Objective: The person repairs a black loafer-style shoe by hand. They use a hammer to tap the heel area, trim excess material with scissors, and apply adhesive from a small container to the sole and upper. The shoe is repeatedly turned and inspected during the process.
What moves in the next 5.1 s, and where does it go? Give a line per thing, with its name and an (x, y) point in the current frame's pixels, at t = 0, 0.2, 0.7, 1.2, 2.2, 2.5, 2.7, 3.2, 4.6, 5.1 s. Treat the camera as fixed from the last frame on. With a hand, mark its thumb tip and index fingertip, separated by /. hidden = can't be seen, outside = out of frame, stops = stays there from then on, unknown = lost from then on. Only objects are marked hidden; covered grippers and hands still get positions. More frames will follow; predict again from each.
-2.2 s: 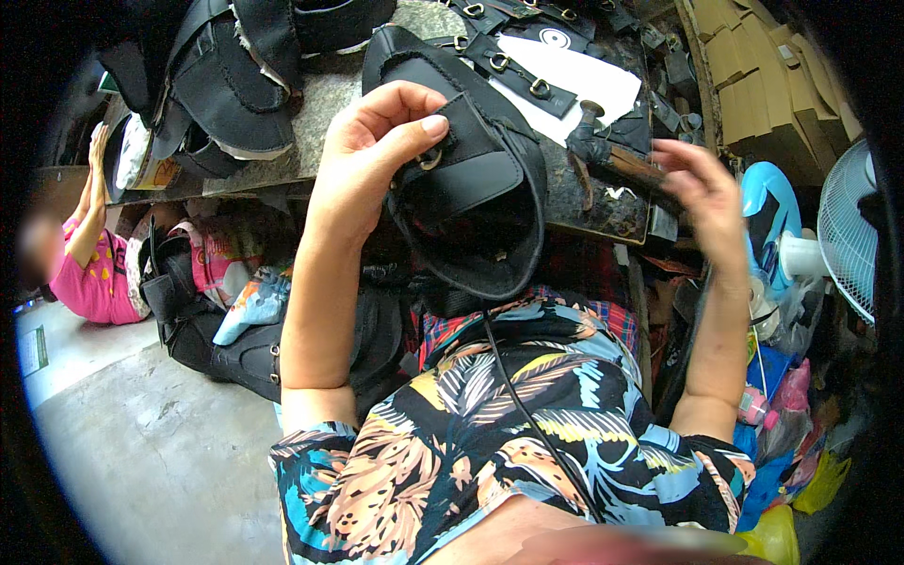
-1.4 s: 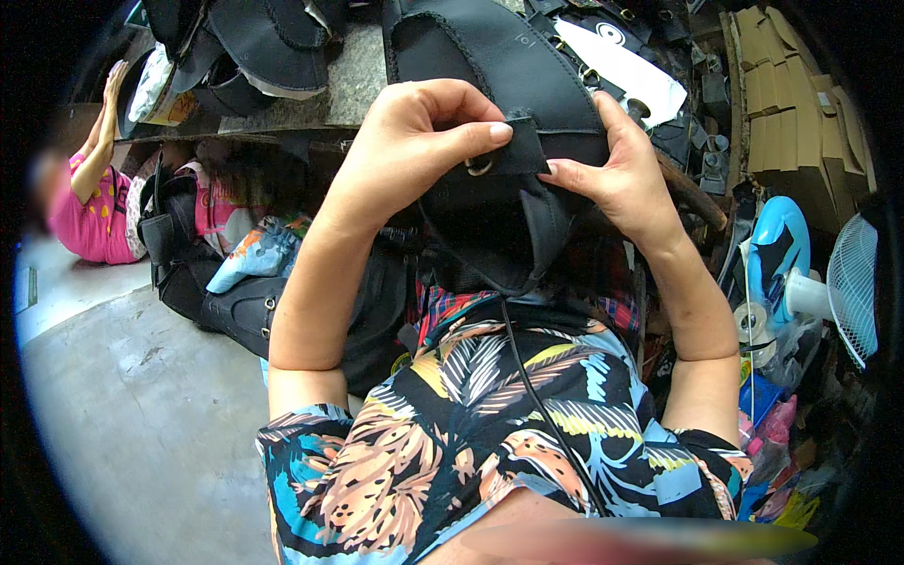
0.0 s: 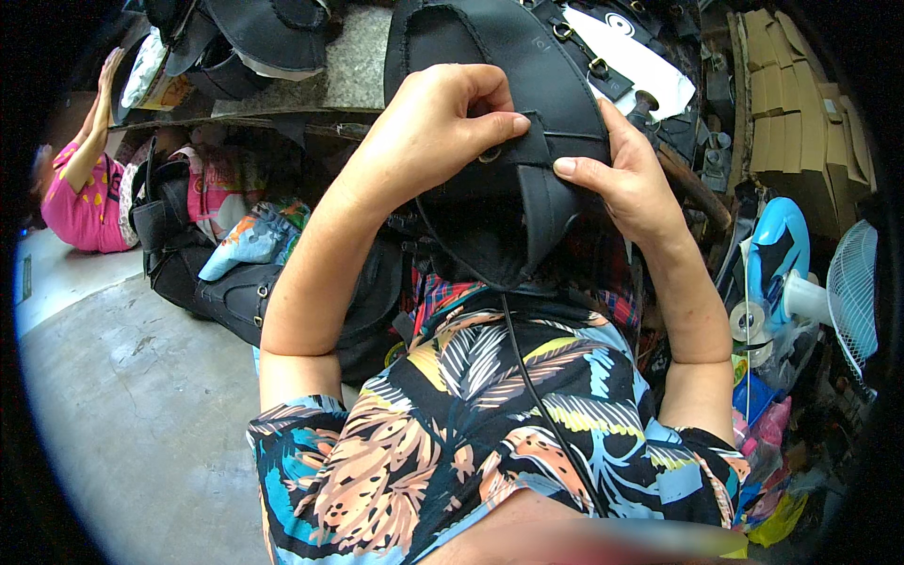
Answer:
black loafer upper with brass buckle: (508, 141) (509, 144) (514, 150) (514, 144) (523, 152) (519, 150) (515, 150) (519, 152) (497, 150) (500, 142)
left hand: (520, 128)/(496, 122) (520, 127)/(494, 122) (521, 133)/(494, 132) (520, 128)/(493, 130) (526, 133)/(498, 128) (519, 129)/(501, 119) (515, 132)/(510, 117) (517, 126)/(511, 109) (408, 139)/(422, 113) (391, 122)/(422, 71)
right hand: (557, 161)/(550, 105) (557, 160)/(549, 104) (572, 147)/(547, 100) (568, 137)/(547, 91) (553, 141)/(541, 98) (539, 158)/(537, 98) (540, 157)/(537, 97) (538, 147)/(528, 101) (592, 151)/(565, 104) (609, 142)/(569, 66)

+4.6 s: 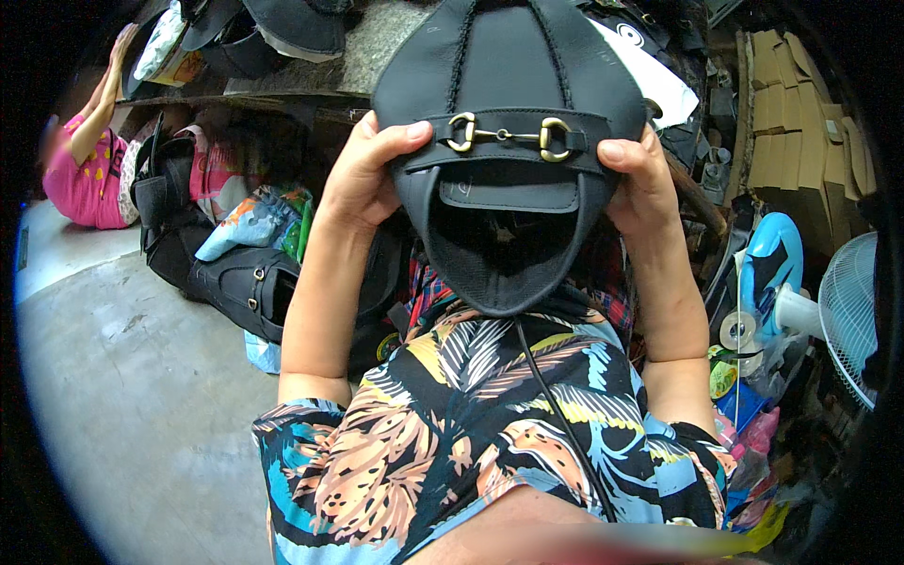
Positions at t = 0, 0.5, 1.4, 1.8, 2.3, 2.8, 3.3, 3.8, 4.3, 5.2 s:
black loafer upper with brass buckle: (508, 144) (514, 135) (497, 132) (519, 116) (520, 104) (549, 114) (524, 120) (507, 110) (519, 118) (534, 109)
left hand: (424, 126)/(438, 103) (411, 107)/(442, 63) (394, 131)/(403, 65) (396, 88)/(460, 59) (419, 60)/(409, 36) (508, 152)/(527, 123) (427, 124)/(440, 71) (414, 123)/(426, 67) (429, 131)/(436, 77) (469, 75)/(484, 67)
right hand: (600, 150)/(576, 105) (617, 142)/(584, 70) (591, 127)/(571, 93) (618, 81)/(582, 83) (619, 119)/(584, 67) (595, 128)/(571, 82) (635, 132)/(596, 65) (599, 126)/(573, 75) (606, 133)/(588, 82) (625, 101)/(590, 95)

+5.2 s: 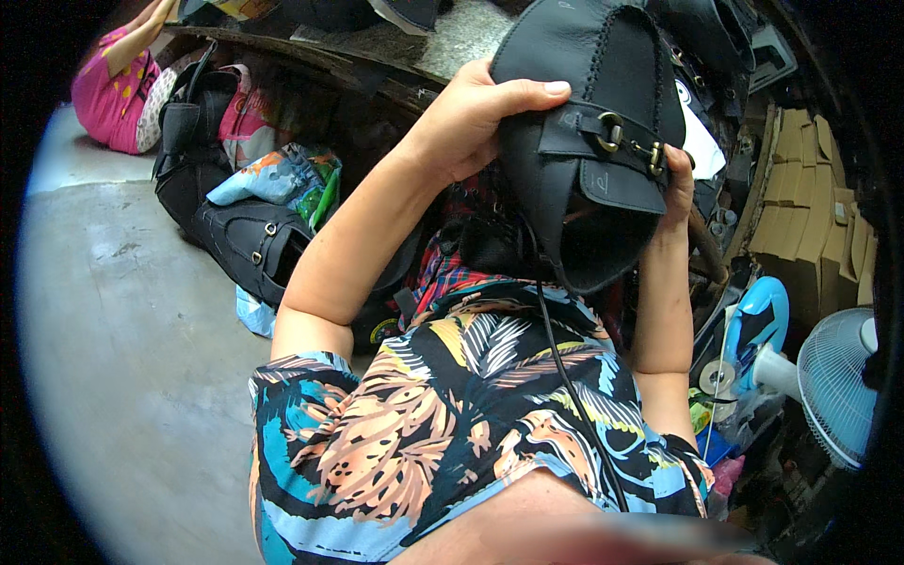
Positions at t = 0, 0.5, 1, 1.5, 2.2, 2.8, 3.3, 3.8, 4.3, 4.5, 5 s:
black loafer upper with brass buckle: (593, 134) (588, 134) (581, 129) (584, 127) (630, 125) (583, 120) (581, 109) (575, 103) (595, 96) (584, 95) (576, 106)
left hand: (561, 90)/(567, 87) (538, 139)/(557, 91) (515, 99)/(548, 65) (546, 101)/(570, 82) (603, 149)/(622, 121) (518, 93)/(534, 64) (514, 94)/(524, 67) (516, 81)/(523, 68) (531, 79)/(535, 66) (532, 74)/(539, 68) (512, 77)/(523, 63)
right hand: (666, 148)/(637, 135) (662, 146)/(634, 138) (662, 130)/(633, 116) (640, 109)/(597, 86) (657, 124)/(641, 96) (673, 142)/(645, 100) (653, 130)/(646, 94) (664, 128)/(644, 105) (688, 121)/(666, 109) (675, 123)/(655, 104) (650, 128)/(634, 96)

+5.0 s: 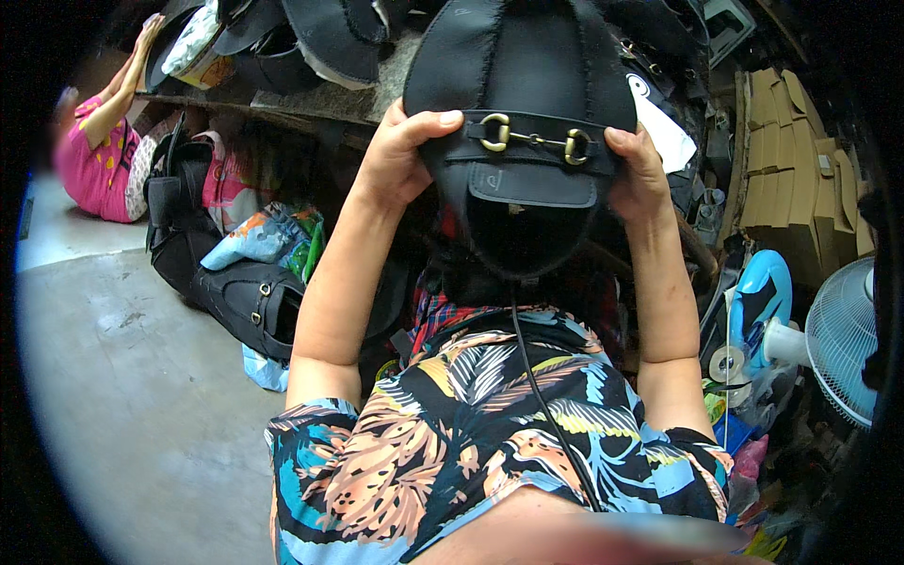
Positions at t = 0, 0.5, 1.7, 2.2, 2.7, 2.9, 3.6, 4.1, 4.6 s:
black loafer upper with brass buckle: (525, 130) (515, 133) (502, 135) (499, 135) (502, 123) (508, 126) (513, 108) (502, 96) (489, 98)
cobbler's hammer with wooden handle: (684, 233) (684, 233) (579, 69) (573, 117) (568, 111) (595, 70) (603, 75) (577, 74) (563, 78)
left hand: (455, 115)/(465, 98) (428, 124)/(445, 97) (456, 185)/(460, 185) (453, 180)/(460, 183) (452, 172)/(462, 177) (455, 169)/(466, 173) (471, 160)/(481, 155) (452, 141)/(454, 137) (441, 170)/(448, 162)
right hand: (605, 134)/(586, 104) (590, 163)/(580, 112) (583, 100)/(583, 75) (583, 134)/(585, 111) (576, 119)/(580, 92) (597, 89)/(592, 66) (611, 94)/(609, 69) (585, 99)/(588, 74) (564, 113)/(566, 85)

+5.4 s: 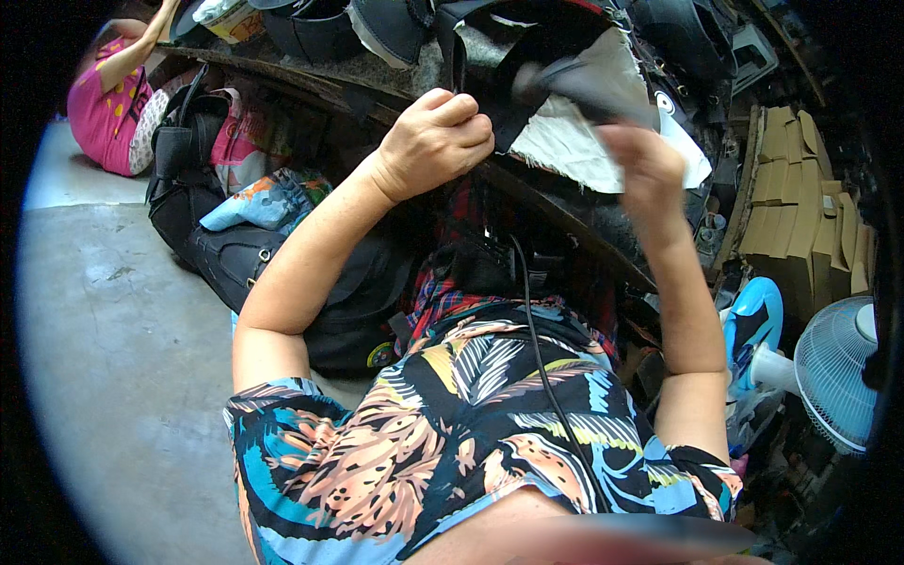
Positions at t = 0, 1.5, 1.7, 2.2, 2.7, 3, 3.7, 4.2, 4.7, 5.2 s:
black loafer upper with brass buckle: (525, 78) (518, 82) (540, 68) (561, 55) (566, 110) (553, 125) (574, 120) (593, 134) (591, 131) (590, 127)
cobbler's hammer with wooden handle: (605, 110) (618, 105) (593, 137) (669, 215) (692, 229) (713, 243) stops
left hand: (471, 145)/(481, 137) (468, 145)/(484, 132) (483, 144)/(495, 133) (538, 112)/(546, 100) (481, 56)/(490, 49) (484, 109)/(485, 82) (500, 95)/(511, 79) (519, 108)/(459, 18) (557, 183)/(570, 146) (516, 113)/(508, 60)
right hand: (598, 128)/(600, 115) (595, 124)/(602, 97) (589, 153)/(598, 136) (661, 227)/(676, 204) (672, 136)/(637, 106) (654, 145)/(617, 118) (651, 138)/(619, 113) (647, 135)/(627, 109) (642, 147)/(621, 109) (674, 146)/(631, 108)

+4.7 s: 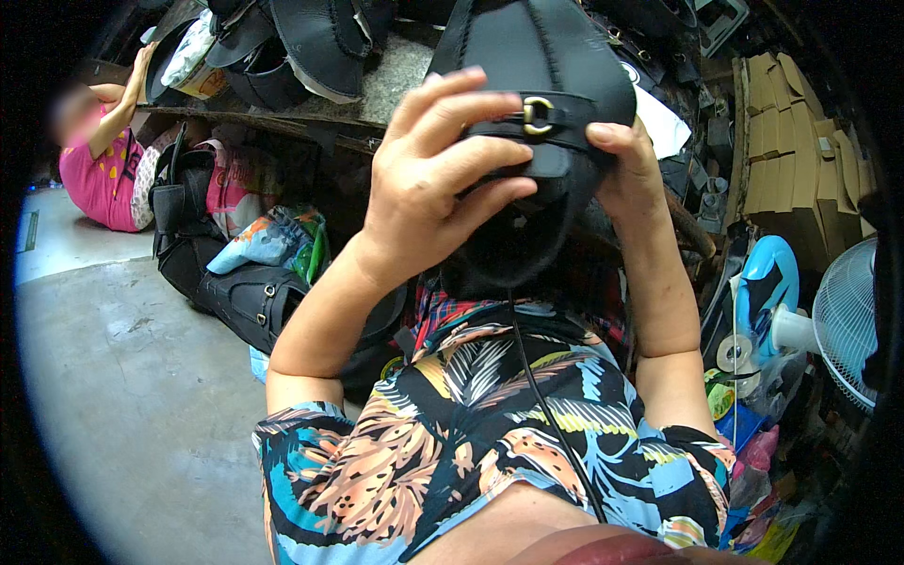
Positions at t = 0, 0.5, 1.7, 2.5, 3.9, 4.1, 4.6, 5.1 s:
black loafer upper with brass buckle: (537, 124) (540, 119) (555, 75) (541, 109) (465, 150) (382, 178) (284, 302) (278, 307)
left hand: (509, 185)/(511, 146) (455, 125)/(445, 71) (535, 116)/(515, 66) (534, 53)/(501, 59) (310, 195)/(332, 130) (249, 243)/(247, 207) (245, 312)/(250, 309) (241, 324)/(227, 342)
right hand: (595, 127)/(570, 92) (634, 118)/(584, 88) (558, 105)/(562, 64) (554, 94)/(567, 62) (566, 96)/(512, 66) (445, 117)/(414, 85) (499, 151)/(467, 105) (561, 156)/(532, 114)

